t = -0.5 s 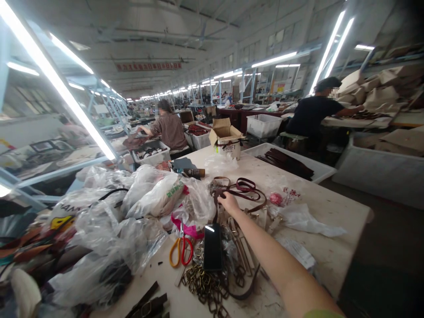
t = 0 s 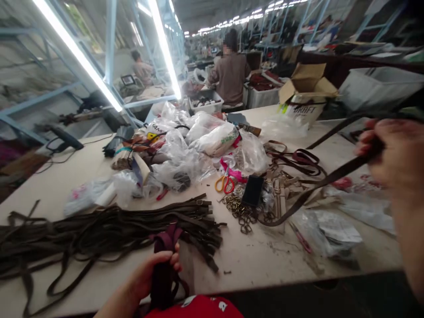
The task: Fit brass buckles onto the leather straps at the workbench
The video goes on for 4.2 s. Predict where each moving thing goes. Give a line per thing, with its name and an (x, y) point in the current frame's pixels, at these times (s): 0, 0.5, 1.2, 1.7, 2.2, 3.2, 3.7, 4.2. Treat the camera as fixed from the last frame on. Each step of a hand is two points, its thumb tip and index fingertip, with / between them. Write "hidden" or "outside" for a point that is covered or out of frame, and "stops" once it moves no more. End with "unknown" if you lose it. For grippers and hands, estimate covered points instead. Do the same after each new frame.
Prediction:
bundle of maroon straps: (164, 261) (119, 299) (106, 295) (144, 262) (169, 248) (158, 260) (142, 271) (140, 275)
dark brown leather strap: hidden hidden (156, 310) (174, 251) (188, 243) (178, 259) (162, 273) (161, 277)
brass buckle: hidden hidden hidden hidden hidden (240, 227) (202, 243) (191, 244)
left hand: (171, 255)/(178, 250) (123, 314)/(140, 294) (117, 286)/(129, 276) (155, 269)/(154, 276) (183, 250)/(187, 241) (170, 267)/(174, 263) (152, 288)/(158, 279) (147, 295)/(157, 286)

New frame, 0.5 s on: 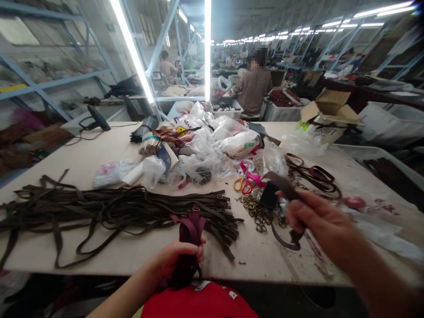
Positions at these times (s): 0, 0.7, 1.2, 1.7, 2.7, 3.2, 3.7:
bundle of maroon straps: (189, 243) (168, 244) (197, 224) (215, 219) (210, 225) (201, 229) (198, 232)
dark brown leather strap: hidden (211, 262) (221, 222) (230, 219) (225, 228) (218, 234) (216, 237)
brass buckle: hidden hidden hidden hidden (263, 221) (239, 222) (234, 219)
left hand: (197, 253)/(204, 244) (178, 238)/(183, 235) (208, 231)/(206, 237) (229, 222)/(228, 218) (221, 232)/(222, 230) (212, 242)/(214, 238) (209, 246)/(212, 243)

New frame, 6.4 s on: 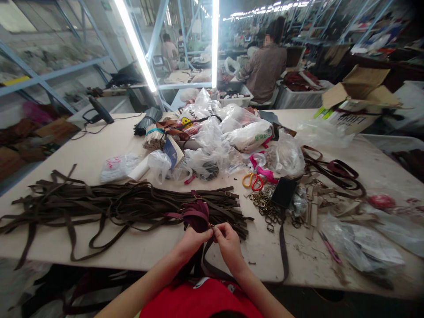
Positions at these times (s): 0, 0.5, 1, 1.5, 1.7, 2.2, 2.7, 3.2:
bundle of maroon straps: (196, 226) (197, 229) (198, 231) (198, 230) (199, 229) (195, 230) (190, 234) (147, 259)
dark brown leather strap: (208, 263) (214, 264) (215, 266) (214, 264) (215, 265) (214, 268) (218, 272) (190, 292)
brass buckle: (212, 227) (212, 232) (212, 236) (214, 234) (215, 233) (212, 234) (214, 261) (193, 279)
left hand: (215, 230)/(212, 229) (213, 238)/(214, 231) (211, 246)/(215, 237) (214, 238)/(212, 235) (215, 235)/(212, 233) (213, 232)/(211, 224) (203, 235)/(201, 231) (157, 272)/(166, 258)
right hand: (214, 228)/(215, 232) (217, 237)/(213, 236) (218, 243)/(214, 240) (222, 240)/(221, 243) (221, 244)/(218, 243) (212, 242)/(212, 235) (206, 269)/(202, 267) (186, 267)/(184, 260)

